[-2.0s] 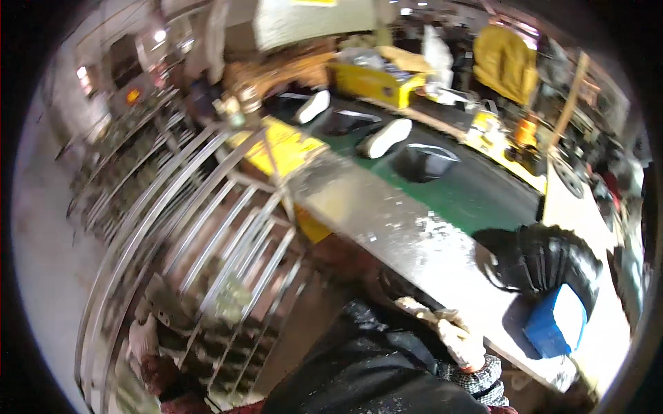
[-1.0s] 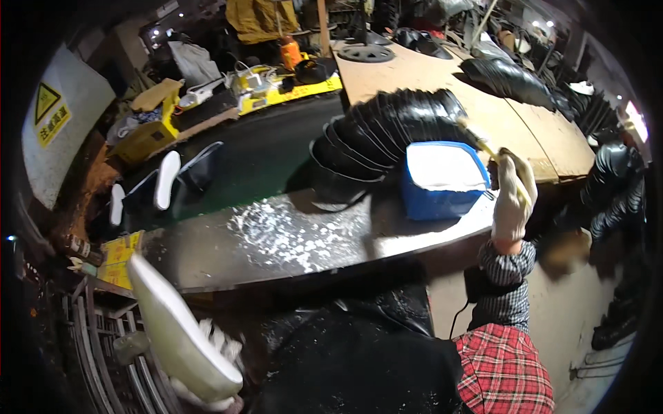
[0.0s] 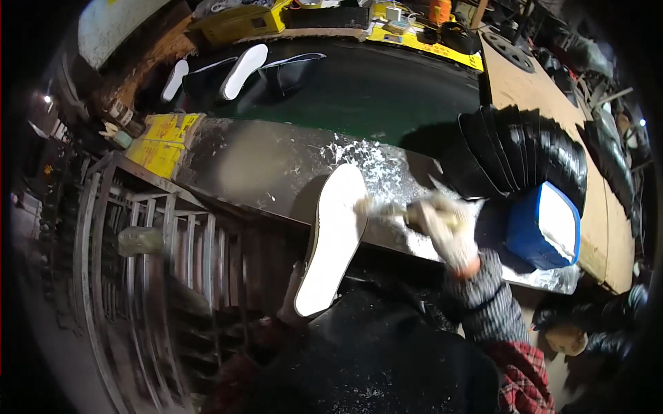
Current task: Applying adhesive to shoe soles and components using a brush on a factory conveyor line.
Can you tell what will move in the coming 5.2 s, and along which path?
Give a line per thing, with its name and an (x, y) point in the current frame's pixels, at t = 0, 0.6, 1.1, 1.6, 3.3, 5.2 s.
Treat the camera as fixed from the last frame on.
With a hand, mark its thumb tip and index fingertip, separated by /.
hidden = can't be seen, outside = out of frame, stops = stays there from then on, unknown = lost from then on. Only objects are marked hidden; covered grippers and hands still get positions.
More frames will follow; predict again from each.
wooden-handled glue brush: (399, 212) (389, 254) (356, 295) (367, 245) (424, 161) (421, 225)
green shoe last with white insole: (331, 240) (346, 218) (347, 227) (321, 229) (293, 69) (293, 69)
black shoe upper: hidden hidden hidden hidden (312, 210) (286, 92)
left hand: (295, 260)/(327, 258) (306, 252)/(344, 264) (294, 254)/(329, 256) (276, 243)/(316, 256) (311, 236)/(312, 214) (163, 206)/(153, 207)
right hand: (418, 208)/(410, 210) (398, 253)/(389, 246) (389, 297)/(378, 283) (389, 274)/(376, 260) (440, 179)/(436, 164) (453, 237)/(450, 227)

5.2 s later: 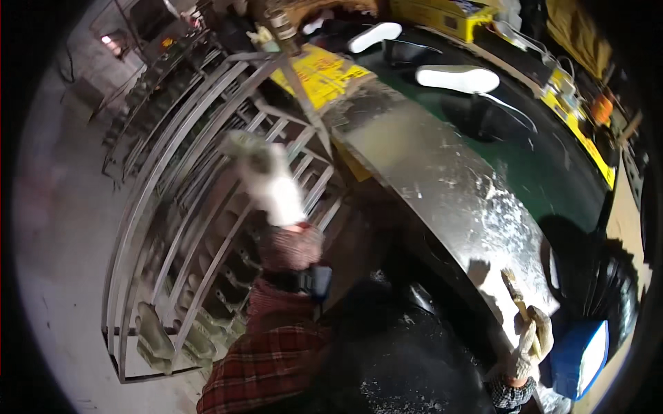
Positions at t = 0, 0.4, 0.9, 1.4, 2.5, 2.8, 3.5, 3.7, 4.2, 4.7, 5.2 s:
wooden-handled glue brush: (515, 293) (500, 307) hidden (585, 377) (460, 270) (457, 287) (463, 281) (464, 283) (478, 296) (449, 300) (526, 236)
green shoe last with white insole: (245, 148) (254, 154) (436, 241) (462, 252) (449, 248) (445, 246) (449, 226) (449, 229) (447, 244) (444, 234) (435, 234)
left hand: (308, 140)/(292, 134) (244, 146)/(253, 137) (370, 256)/(441, 224) (435, 243)/(450, 250) (408, 245)/(426, 248) (409, 256)/(426, 241) (412, 223)/(427, 225) (409, 223)/(426, 225) (411, 249)/(423, 218) (409, 235)/(424, 227) (382, 246)/(402, 242)
right hand: (532, 318)/(532, 308) (515, 330)/(515, 321) unknown

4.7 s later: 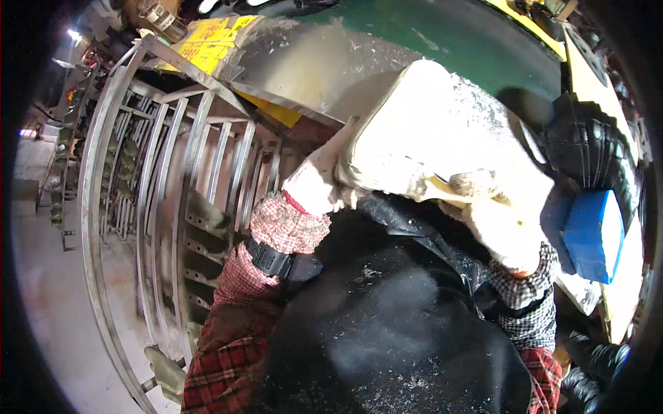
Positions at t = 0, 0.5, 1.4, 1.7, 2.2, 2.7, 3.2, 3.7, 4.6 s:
wooden-handled glue brush: (430, 188) (490, 106) (504, 78) (463, 127) (404, 201) (466, 164) (459, 170) (619, 239) (605, 282)
green shoe last with white insole: (396, 124) (387, 133) (397, 35) outside stops
left hand: (357, 141)/(372, 132) (332, 167)/(355, 160) (354, 51)/(353, 51) (398, 32)/(414, 48) (447, 47)/(459, 63) (470, 83)/(474, 98) (471, 85)/(475, 102) (476, 69)/(465, 46) (535, 90)/(523, 71)
right hand: (475, 213)/(466, 175) (504, 117)/(498, 109) (507, 113)/(504, 90) (423, 180)/(408, 125) (402, 229)/(393, 203) (419, 248)/(422, 234) (419, 238)/(420, 220) (595, 291)/(604, 265) (600, 313)/(606, 300)

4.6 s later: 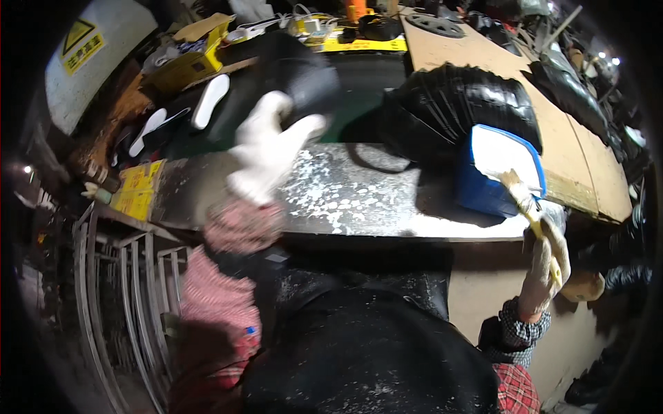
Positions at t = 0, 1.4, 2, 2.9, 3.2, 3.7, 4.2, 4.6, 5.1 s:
wooden-handled glue brush: (528, 207) (314, 196) (226, 190) (308, 262) (322, 259) (343, 211) (337, 210) (283, 244) (291, 249)
black shoe upper: (295, 78) (288, 230) (280, 197) (276, 180) (242, 206) (224, 167) (170, 137) stops
left hand: (314, 125)/(297, 119) (285, 243)/(290, 229) (281, 218)/(285, 223) (244, 200)/(248, 201) (247, 235)/(237, 221) (231, 199)/(226, 185) (190, 209)/(191, 201) outside outside
right hand: (544, 239)/(545, 219) (345, 213)/(340, 191) (244, 213)/(241, 189) (343, 242)/(340, 236) (360, 245)/(358, 238) (374, 214)/(369, 207) (368, 209)/(364, 202) (300, 228)/(303, 224) (313, 234)/(312, 234)

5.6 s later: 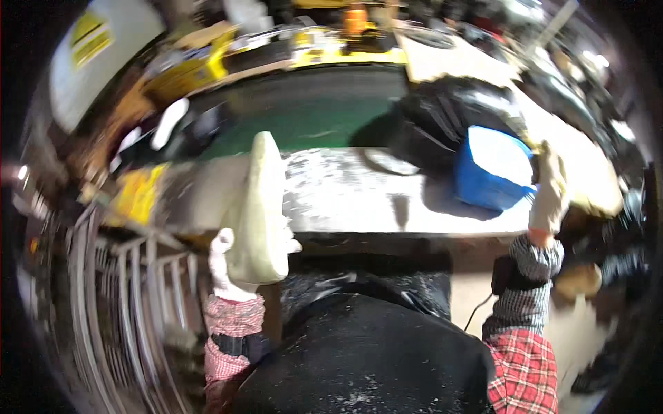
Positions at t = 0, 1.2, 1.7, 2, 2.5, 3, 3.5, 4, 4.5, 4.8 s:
wooden-handled glue brush: (539, 153) (294, 198) (277, 295) (282, 304) (299, 216) (383, 185) (554, 187) (531, 180) (481, 186) (335, 164)
green shoe last with white insole: (261, 212) (294, 252) (289, 243) (295, 244) (280, 254) (218, 111) stops
black shoe upper: hidden hidden hidden hidden hidden hidden (376, 149) (233, 251) (292, 231) (273, 236)
left hand: (219, 232)/(273, 208) (253, 275)/(282, 267) (242, 274)/(266, 277) (248, 272)/(274, 265) (237, 279)/(264, 275) (248, 152)/(258, 152) (337, 120)/(373, 125) (229, 282)/(240, 282) (294, 249)/(279, 271) (271, 258)/(273, 254)
right hand: (543, 154)/(540, 145) (307, 202)/(303, 203) (300, 280)/(291, 274) (320, 289)/(305, 277) (322, 237)/(304, 218) (396, 228)/(390, 203) (549, 219)/(560, 201) (533, 168)/(534, 173) (523, 211)/(506, 196) (356, 167)/(349, 162)

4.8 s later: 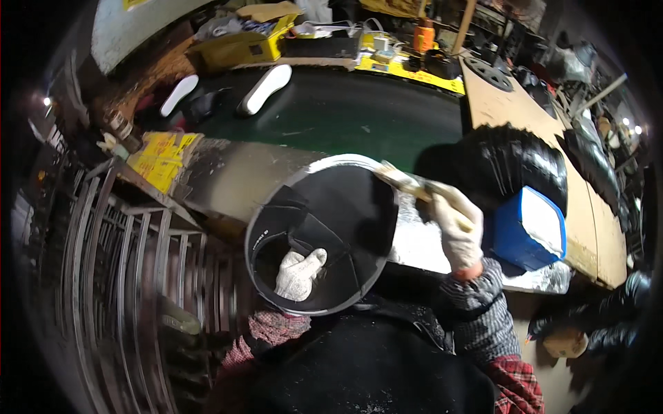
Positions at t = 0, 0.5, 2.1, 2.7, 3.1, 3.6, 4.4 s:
wooden-handled glue brush: (414, 187) (293, 255) (436, 248) (327, 279) (346, 296) (570, 236) (359, 212)
green shoe last with white insole: hidden hidden outside outside outside (508, 337) (328, 254)
black shoe upper: (321, 234) (353, 194) (283, 103) stops
left hand: (316, 257)/(318, 252) (342, 230)/(348, 227) (272, 136)/(272, 130) outside outside (282, 265)/(329, 236) (270, 268)/(316, 280)
right hand: (435, 198)/(426, 189) (312, 277)/(304, 245) (456, 260)/(454, 251) (354, 281)/(353, 267) (365, 308)/(360, 296) (579, 246)/(577, 238) (374, 221)/(371, 210)

